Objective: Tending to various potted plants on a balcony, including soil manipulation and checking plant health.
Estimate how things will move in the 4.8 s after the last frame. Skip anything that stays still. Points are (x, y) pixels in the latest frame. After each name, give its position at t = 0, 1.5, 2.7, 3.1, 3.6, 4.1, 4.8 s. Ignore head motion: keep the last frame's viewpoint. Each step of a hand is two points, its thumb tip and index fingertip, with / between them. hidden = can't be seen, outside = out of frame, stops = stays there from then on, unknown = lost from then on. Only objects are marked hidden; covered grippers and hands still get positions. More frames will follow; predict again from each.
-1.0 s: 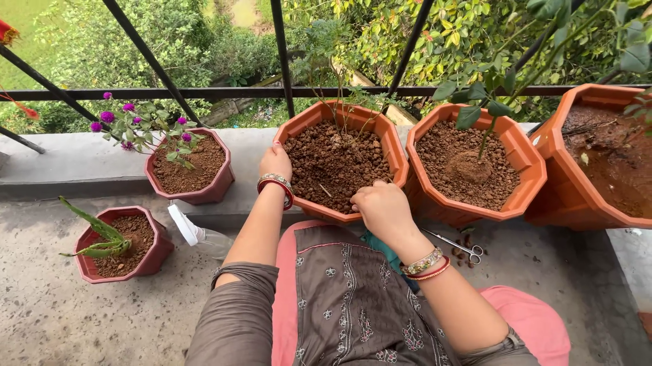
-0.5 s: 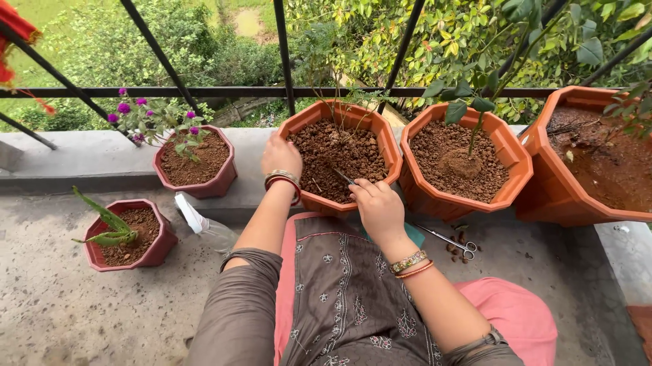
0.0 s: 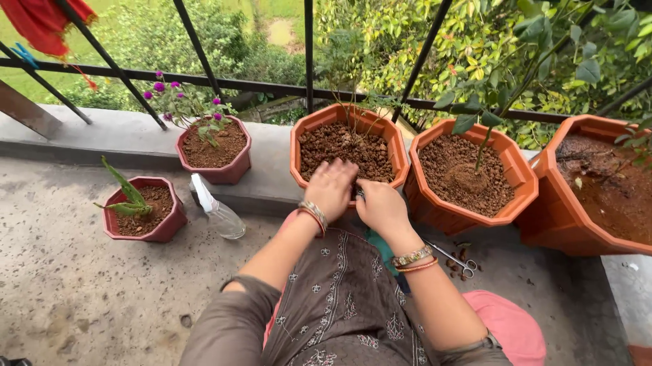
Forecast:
small metal digging tool: (358, 190) hidden hidden (319, 102) (315, 104) (311, 106) (307, 129)
left hand: (347, 187)/(350, 164) (316, 98)/(320, 117) (325, 98)/(327, 113) (316, 72)/(319, 88) (334, 115)/(335, 127) (316, 84)/(314, 99) (306, 106)/(310, 120)
right hand: (358, 197)/(356, 181) (369, 184)/(370, 186) stops

